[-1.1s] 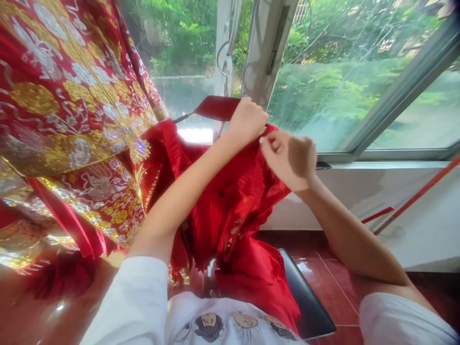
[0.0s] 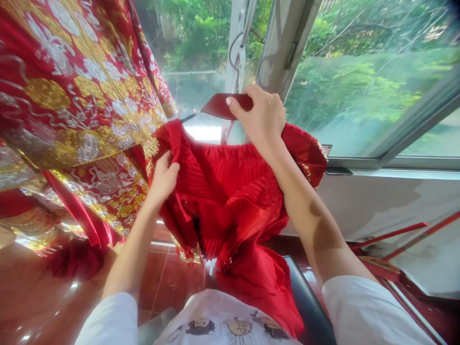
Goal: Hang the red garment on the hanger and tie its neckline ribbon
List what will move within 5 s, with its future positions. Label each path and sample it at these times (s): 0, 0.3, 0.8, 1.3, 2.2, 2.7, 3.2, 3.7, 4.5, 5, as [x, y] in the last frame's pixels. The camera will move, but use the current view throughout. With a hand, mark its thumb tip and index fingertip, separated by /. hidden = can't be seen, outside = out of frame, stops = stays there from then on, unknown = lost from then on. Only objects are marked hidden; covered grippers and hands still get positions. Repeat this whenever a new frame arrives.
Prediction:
red garment with gold trim: [230, 196] [227, 201] [218, 202] [229, 199] [234, 197] [232, 195] [231, 200] [231, 198] [232, 197] [231, 208]
left hand: [178, 166]/[181, 158] [163, 128]/[167, 137] [116, 58]/[120, 71] [214, 138]/[196, 154] [183, 111]/[165, 129] unknown
right hand: [229, 100]/[240, 107] [230, 101]/[241, 110] [229, 104]/[246, 113] [229, 103]/[245, 112] [300, 132]/[285, 136] [301, 109]/[289, 120] [282, 129]/[271, 127] [292, 182]/[306, 160] unknown

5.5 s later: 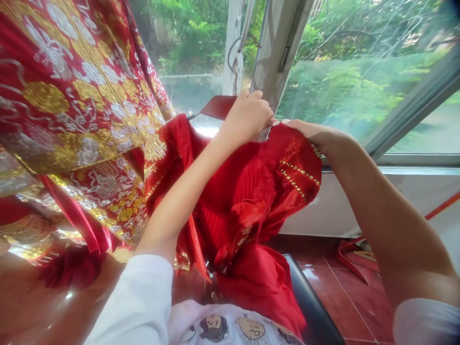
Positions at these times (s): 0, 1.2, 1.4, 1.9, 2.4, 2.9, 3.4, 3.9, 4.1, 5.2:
left hand: [274, 118]/[261, 128] [228, 109]/[236, 86] [189, 134]/[191, 104] [188, 115]/[177, 133] [175, 204]/[180, 207] [226, 219]/[223, 208] [224, 239]/[220, 242] [205, 240]/[199, 243] [220, 243]/[214, 244] [236, 232]/[238, 234]
right hand: [271, 129]/[283, 139] [289, 139]/[283, 123] [278, 148]/[279, 116] [276, 113]/[295, 129] [287, 208]/[286, 212] [231, 214]/[238, 208] [259, 219]/[262, 219] [267, 220]/[269, 215] [257, 231]/[274, 222] [233, 209]/[234, 220]

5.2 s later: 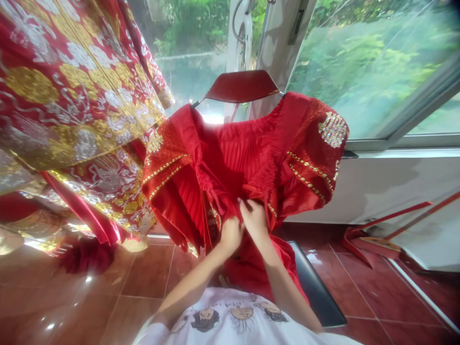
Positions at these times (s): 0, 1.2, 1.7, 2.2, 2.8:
left hand: [242, 222]/[245, 225] [225, 221]/[226, 222] [226, 228]/[226, 226] [227, 227]/[231, 232] [226, 220]/[225, 220]
right hand: [240, 200]/[241, 210] [230, 218]/[227, 214] [228, 219]/[232, 219] [228, 217]/[228, 223] [230, 202]/[228, 211]

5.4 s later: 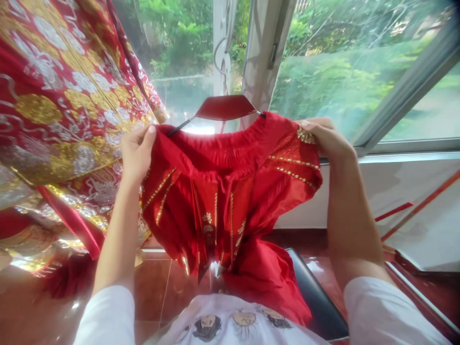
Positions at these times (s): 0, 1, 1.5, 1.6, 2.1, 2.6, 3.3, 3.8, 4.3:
left hand: [155, 125]/[146, 147] [170, 141]/[172, 135] [218, 187]/[220, 192] [219, 191]/[220, 201] [214, 223]/[215, 232] [225, 231]/[228, 243] [210, 217]/[215, 210] [210, 209]/[208, 205] [186, 215]/[185, 210]
right hand: [299, 119]/[296, 136] [284, 119]/[282, 137] [223, 185]/[222, 188] [225, 185]/[223, 192] [226, 203]/[225, 208] [216, 220]/[216, 221] [206, 224]/[206, 223] [209, 223]/[210, 225] [208, 222]/[209, 227]

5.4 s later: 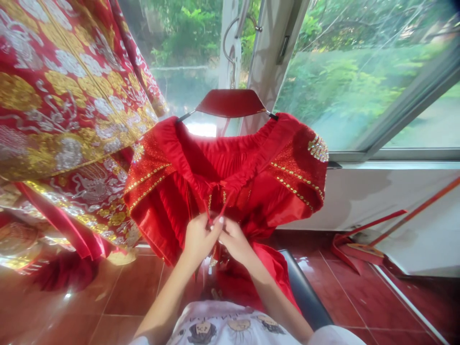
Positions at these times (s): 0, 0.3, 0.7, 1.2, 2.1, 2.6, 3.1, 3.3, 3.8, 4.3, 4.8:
red garment with gold trim: [226, 196] [227, 196] [225, 199] [224, 200] [227, 205] stops
left hand: [221, 219]/[219, 224] [197, 208]/[195, 216] [146, 193]/[149, 198] [221, 186]/[221, 187] [208, 170]/[197, 176] [189, 165]/[180, 169] [182, 161]/[187, 164] [203, 156]/[202, 157] [225, 174]/[224, 180] [221, 179]/[223, 180] [202, 177]/[204, 180]
right hand: [208, 225]/[209, 228] [236, 209]/[233, 207] [255, 187]/[251, 188] [226, 182]/[230, 180] [241, 167]/[247, 170] [258, 167]/[264, 165] [227, 189]/[215, 179] [231, 174]/[222, 166] [229, 170]/[213, 160] [229, 173]/[217, 175] [243, 175]/[241, 179]

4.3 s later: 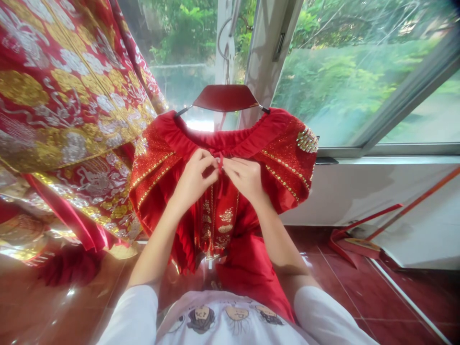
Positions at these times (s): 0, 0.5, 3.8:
left hand: [217, 170]/[218, 171] [199, 168]/[201, 172] [145, 99]/[136, 130]
right hand: [224, 164]/[213, 167] [237, 166]/[235, 170] unknown

